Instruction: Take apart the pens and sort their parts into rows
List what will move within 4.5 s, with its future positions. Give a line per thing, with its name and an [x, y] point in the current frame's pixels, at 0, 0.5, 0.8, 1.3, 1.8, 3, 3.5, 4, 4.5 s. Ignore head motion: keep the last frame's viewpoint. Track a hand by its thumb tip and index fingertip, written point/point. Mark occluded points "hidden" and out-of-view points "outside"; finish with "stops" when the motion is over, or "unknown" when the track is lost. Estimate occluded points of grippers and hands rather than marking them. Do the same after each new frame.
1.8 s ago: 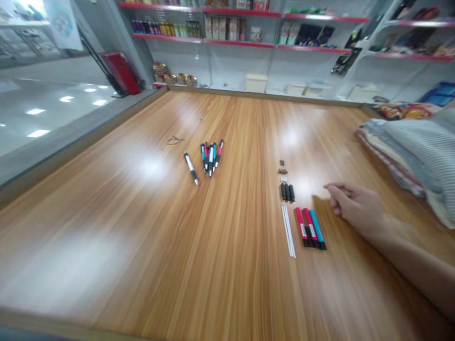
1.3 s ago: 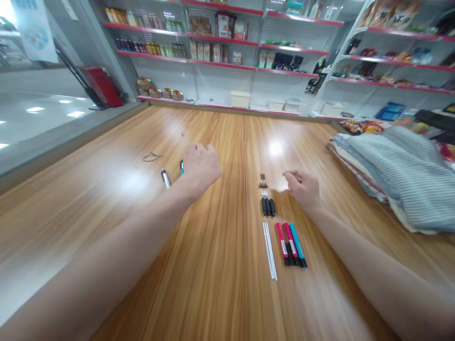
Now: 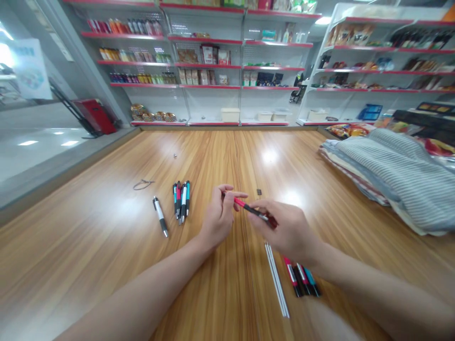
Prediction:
red pen: [245, 207] [255, 200] [254, 201] [254, 199] [256, 200] [254, 206] [255, 201] [255, 203] [256, 207]
left hand: [232, 192]/[234, 190] [243, 205]/[248, 198] [244, 204]/[245, 202] [242, 201]/[245, 198] [243, 202]/[242, 198] [242, 202]/[239, 216] [243, 202]/[242, 202] [245, 204]/[244, 209] [247, 208]/[244, 217]
right hand: [252, 219]/[248, 208] [277, 199]/[270, 199] [274, 201]/[276, 208] [277, 196]/[277, 209] [278, 197]/[284, 214] [276, 201]/[281, 215] [279, 196]/[285, 214] [277, 197]/[281, 214] [276, 199]/[281, 215]

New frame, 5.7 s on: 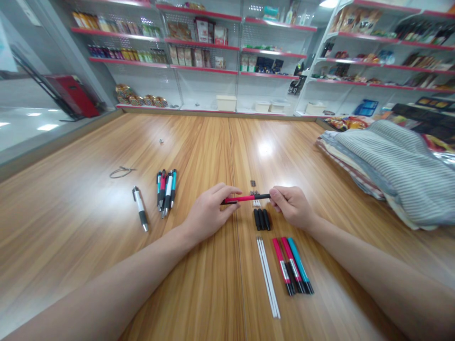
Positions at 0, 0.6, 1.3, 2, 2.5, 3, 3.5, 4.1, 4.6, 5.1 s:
red pen: [247, 198] [247, 195] [241, 197] [233, 188] stops
left hand: [238, 203]/[242, 195] [234, 198]/[242, 195] [229, 195]/[233, 199] [224, 189]/[226, 193] stops
right hand: [272, 192]/[275, 208] [271, 192]/[273, 207] [269, 194]/[267, 198] [269, 194]/[264, 191] [269, 194]/[263, 191] [267, 194]/[261, 193] stops

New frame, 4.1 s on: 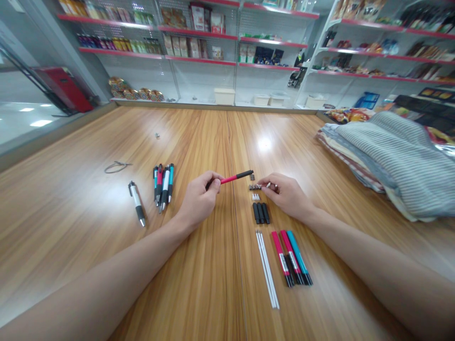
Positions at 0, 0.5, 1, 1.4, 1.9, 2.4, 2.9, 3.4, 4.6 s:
left hand: [222, 181]/[224, 184] [222, 181]/[224, 184] [222, 181]/[224, 184] [222, 181]/[224, 185] [229, 180]/[230, 188] [233, 181]/[229, 188] [234, 181]/[231, 188] [236, 180]/[232, 187] [237, 183]/[231, 190]

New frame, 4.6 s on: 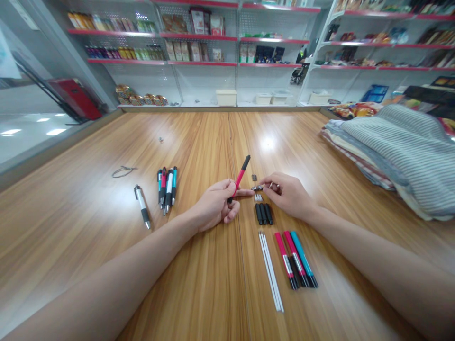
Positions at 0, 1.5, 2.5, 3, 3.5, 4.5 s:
red pen: [240, 177] [240, 176] [240, 175] [250, 192] stops
left hand: [239, 184]/[233, 191] [240, 182]/[238, 189] [238, 181]/[240, 189] [243, 194]/[247, 192] [247, 197]/[245, 202] [245, 195]/[243, 202]
right hand: [265, 188]/[260, 185] [265, 187]/[259, 184] [265, 189]/[260, 175] [262, 198]/[258, 191] [263, 194]/[261, 195] [265, 194]/[265, 198]

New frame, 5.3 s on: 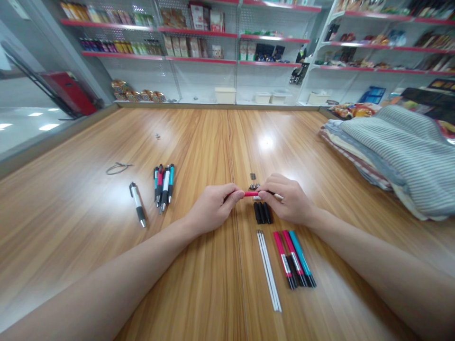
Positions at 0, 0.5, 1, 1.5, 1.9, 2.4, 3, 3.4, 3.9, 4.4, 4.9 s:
red pen: [250, 193] [250, 193] [250, 192] [250, 192] [249, 192] [245, 189] [244, 194] [247, 196] [238, 186] stops
black pen grip section: hidden hidden hidden hidden hidden [270, 188] [275, 190] [271, 194] [279, 182] [278, 181] [277, 179]
right hand: [262, 195]/[258, 195] [262, 196]/[258, 195] [263, 196]/[260, 192] [262, 197]/[258, 192] [263, 196]/[262, 192] [267, 194]/[259, 189] [268, 191]/[258, 186] [265, 198]/[254, 191] [271, 183]/[271, 186] [270, 184]/[268, 187] [276, 171]/[273, 171]

